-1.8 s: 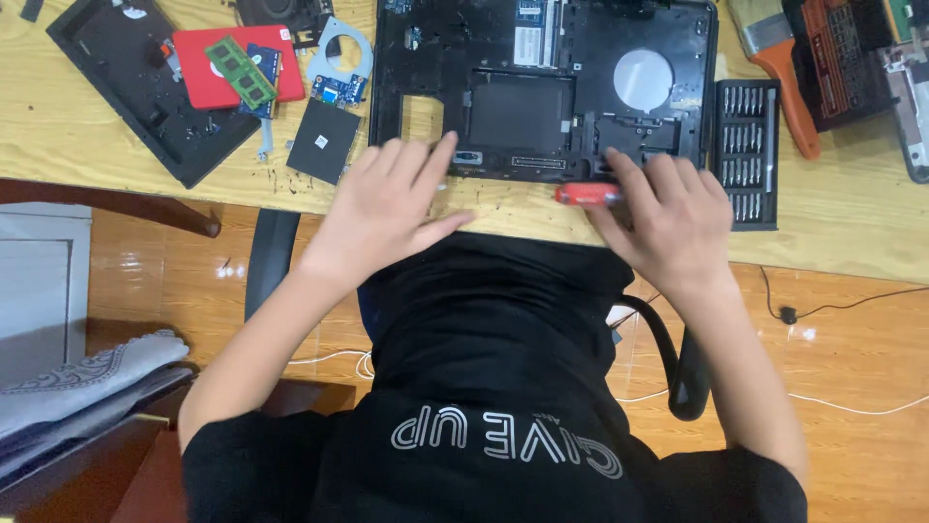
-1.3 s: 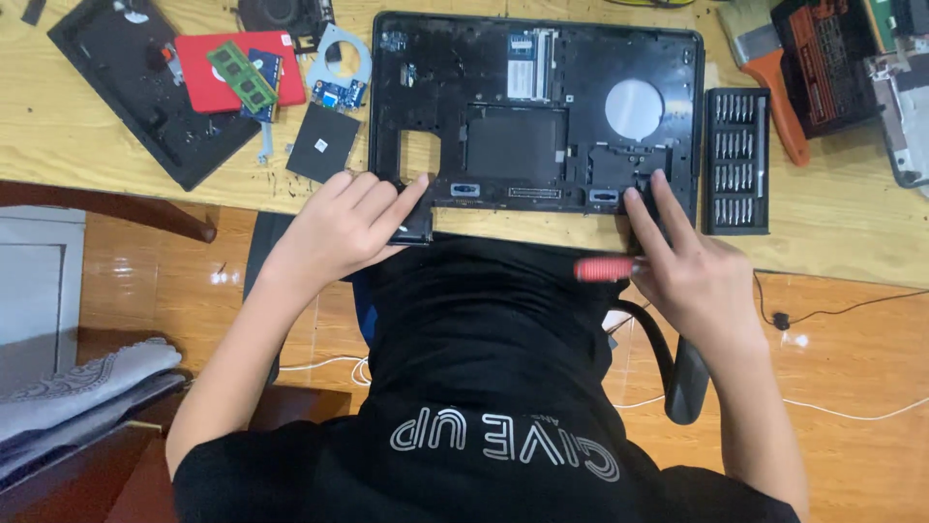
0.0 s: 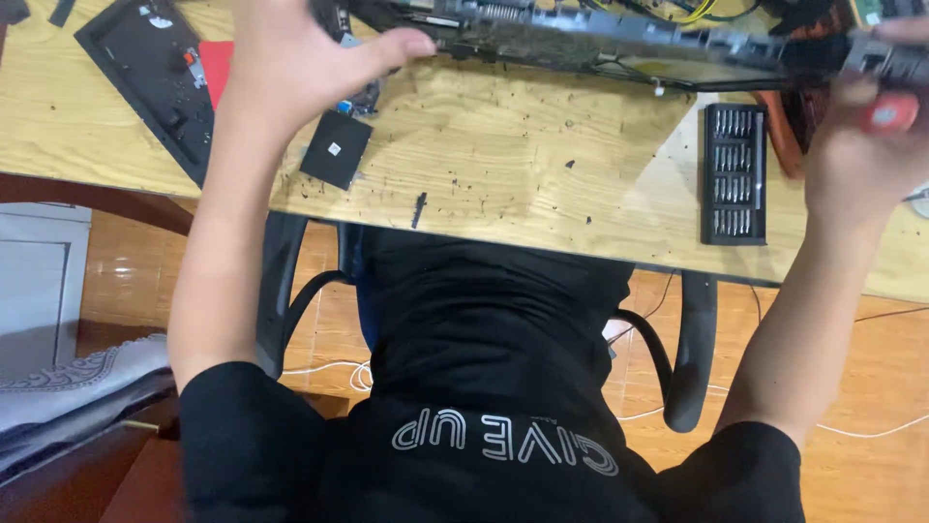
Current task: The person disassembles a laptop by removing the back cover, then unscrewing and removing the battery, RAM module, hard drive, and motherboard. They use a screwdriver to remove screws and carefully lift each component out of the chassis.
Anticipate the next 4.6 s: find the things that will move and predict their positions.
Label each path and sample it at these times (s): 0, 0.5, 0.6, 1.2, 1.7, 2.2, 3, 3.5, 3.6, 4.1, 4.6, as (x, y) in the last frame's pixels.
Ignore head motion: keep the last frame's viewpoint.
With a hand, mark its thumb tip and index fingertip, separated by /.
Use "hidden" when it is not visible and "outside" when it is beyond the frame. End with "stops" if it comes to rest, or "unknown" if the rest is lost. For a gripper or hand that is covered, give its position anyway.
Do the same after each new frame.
black laptop chassis with blue motherboard: (610, 41) (581, 11) (584, 10) (570, 64) (547, 118) (549, 140) (553, 143) (535, 143) (539, 148) (532, 142) (489, 134)
red-handled screwdriver: (890, 113) outside outside outside (737, 14) (713, 31) (744, 46) (519, 221) (517, 247) (492, 263) (446, 265)
silver optical drive with yellow label: hidden (682, 23) (670, 33) (655, 107) (640, 151) (639, 163) (643, 172) (623, 162) (623, 165) (619, 167) (577, 155)
small dark metal bracket: (420, 209) (420, 209) (420, 209) (420, 209) (420, 209) (420, 209) (389, 212) (351, 255) (332, 215) (318, 164) (367, 195)
right hand: (846, 94)/(856, 62) outside outside outside (716, 34)/(746, 5) (695, 54)/(730, 27) (720, 79)/(742, 46) (515, 223)/(519, 184) (497, 246)/(509, 190) (495, 233)/(505, 219) (454, 230)/(457, 210)

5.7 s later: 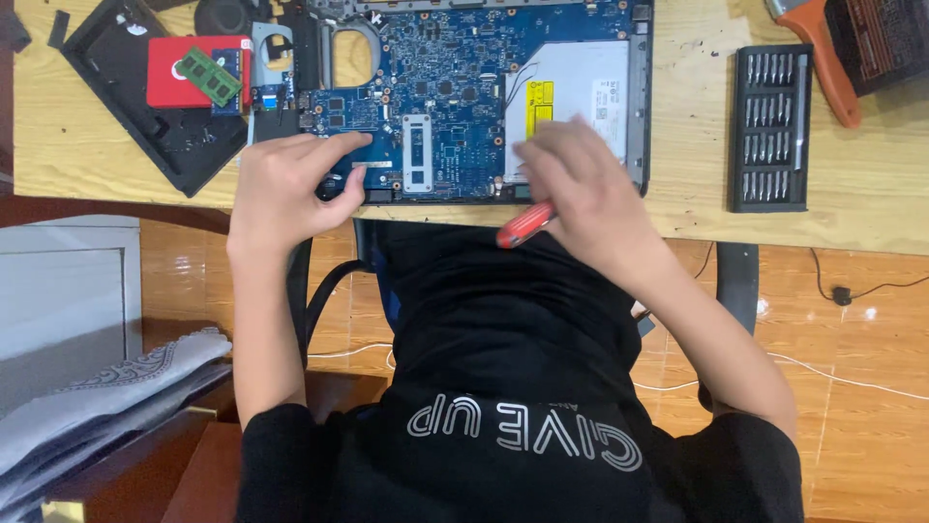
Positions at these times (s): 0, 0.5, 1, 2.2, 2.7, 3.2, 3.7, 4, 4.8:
black laptop chassis with blue motherboard: (476, 102) (477, 103) (500, 103) stops
red-handled screwdriver: (528, 224) (636, 196) (677, 163) (648, 116) (664, 169) (671, 182) (696, 170) (689, 162) (750, 139)
silver optical drive with yellow label: (569, 110) (571, 114) (597, 116) (597, 116) (597, 116) (607, 114) (647, 111) (652, 112) (712, 106)
black screwdriver bit case: (771, 128) (771, 128) (746, 70) outside stops
left hand: (362, 165)/(365, 141) (350, 162)/(361, 141) (532, 190)/(554, 155) (542, 190)/(561, 134) (550, 187)/(566, 130) (546, 183)/(573, 134) (584, 184)/(618, 133) (598, 181)/(638, 134) (619, 178)/(642, 139)
right hand: (531, 181)/(523, 146) (652, 195)/(657, 122) (710, 145)/(756, 83) (671, 86)/(651, 25) (677, 129)/(678, 94) (675, 136)/(684, 96) (698, 169)/(710, 95) (695, 146)/(720, 93) (746, 153)/(789, 120)

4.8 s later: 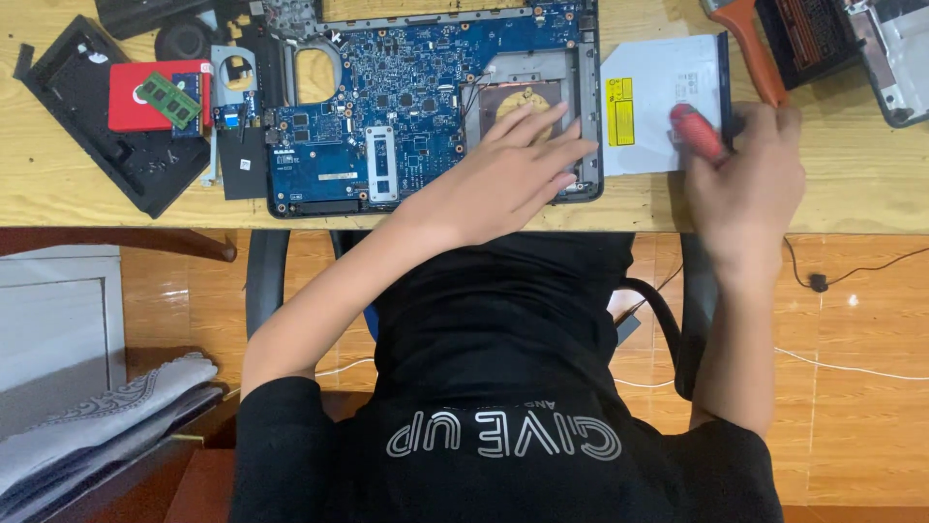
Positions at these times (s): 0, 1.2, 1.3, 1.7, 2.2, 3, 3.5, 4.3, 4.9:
red-handled screwdriver: (700, 135) (786, 103) (803, 113) (742, 159) (570, 27) outside outside outside outside
silver optical drive with yellow label: (656, 105) (694, 101) (696, 98) (673, 82) (473, 39) outside outside outside hidden
left hand: (569, 179)/(590, 139) (557, 188)/(588, 139) (559, 189)/(592, 140) (532, 135)/(557, 73) (415, 61)/(408, 22) outside outside outside outside
right hand: (698, 149)/(734, 115) (757, 106)/(776, 81) (769, 99)/(778, 78) (751, 81)/(768, 36) (550, 29)/outside outside outside outside outside

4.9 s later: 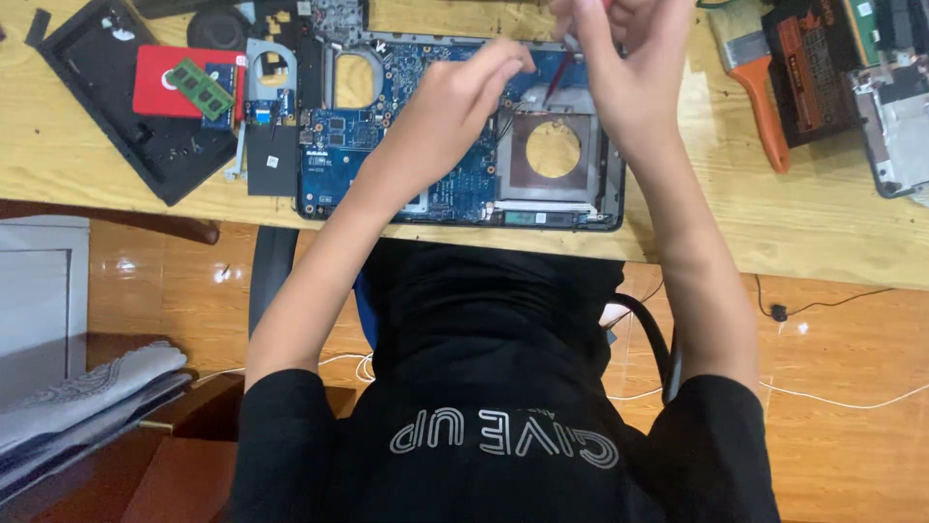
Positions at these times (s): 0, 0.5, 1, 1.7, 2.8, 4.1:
red-handled screwdriver: (581, 29) hidden hidden (592, 136) (646, 145) (207, 164)
left hand: (514, 67)/(529, 57) (475, 78)/(481, 56) (486, 149)/(479, 111) (512, 130)/(524, 45) (528, 164)/(517, 149) (173, 184)/(154, 188)

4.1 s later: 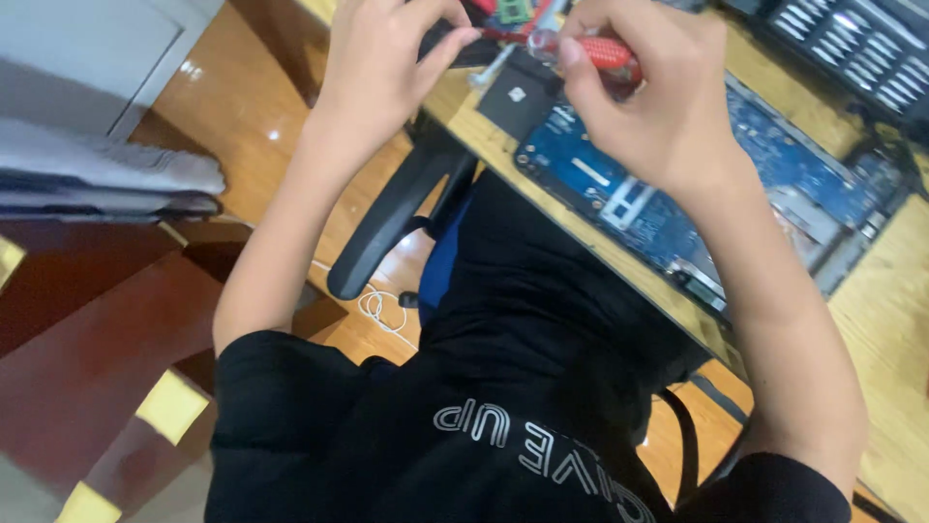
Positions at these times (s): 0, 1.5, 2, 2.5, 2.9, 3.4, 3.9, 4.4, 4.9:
red-handled screwdriver: (581, 51) (872, 242) (843, 237) (822, 245) (789, 229) (803, 233) (806, 233) (799, 235) (796, 241)
right hand: (581, 49)/(581, 49) (859, 230)/(870, 214) (824, 228)/(840, 209) (810, 235)/(820, 219) (785, 235)/(796, 234) (795, 227)/(811, 217) (792, 222)/(807, 212) (788, 216)/(800, 210) (782, 227)/(797, 215)

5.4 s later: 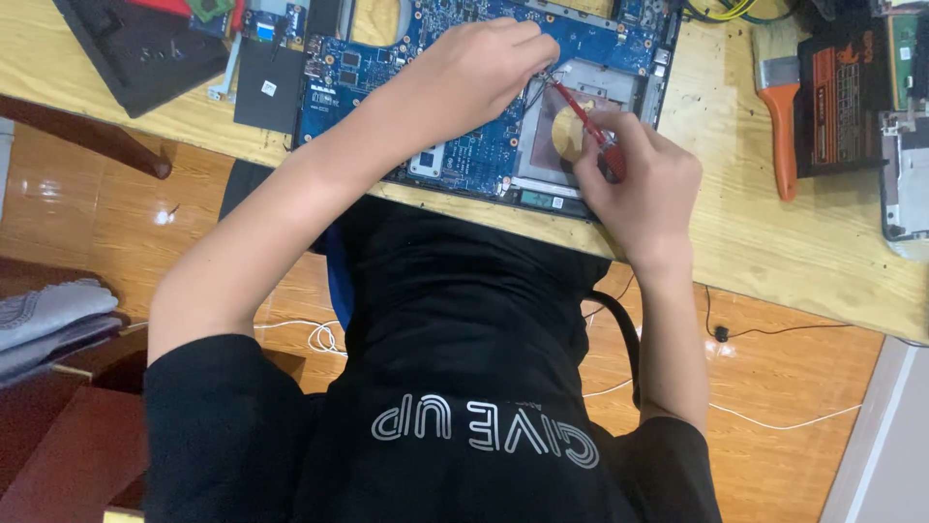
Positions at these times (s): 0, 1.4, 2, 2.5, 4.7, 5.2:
red-handled screwdriver: (604, 142) (575, 126) (580, 115) (598, 116) hidden (670, 162)
right hand: (586, 138)/(596, 122) (571, 135)/(580, 127) (576, 119)/(589, 116) (593, 117)/(599, 110) unknown

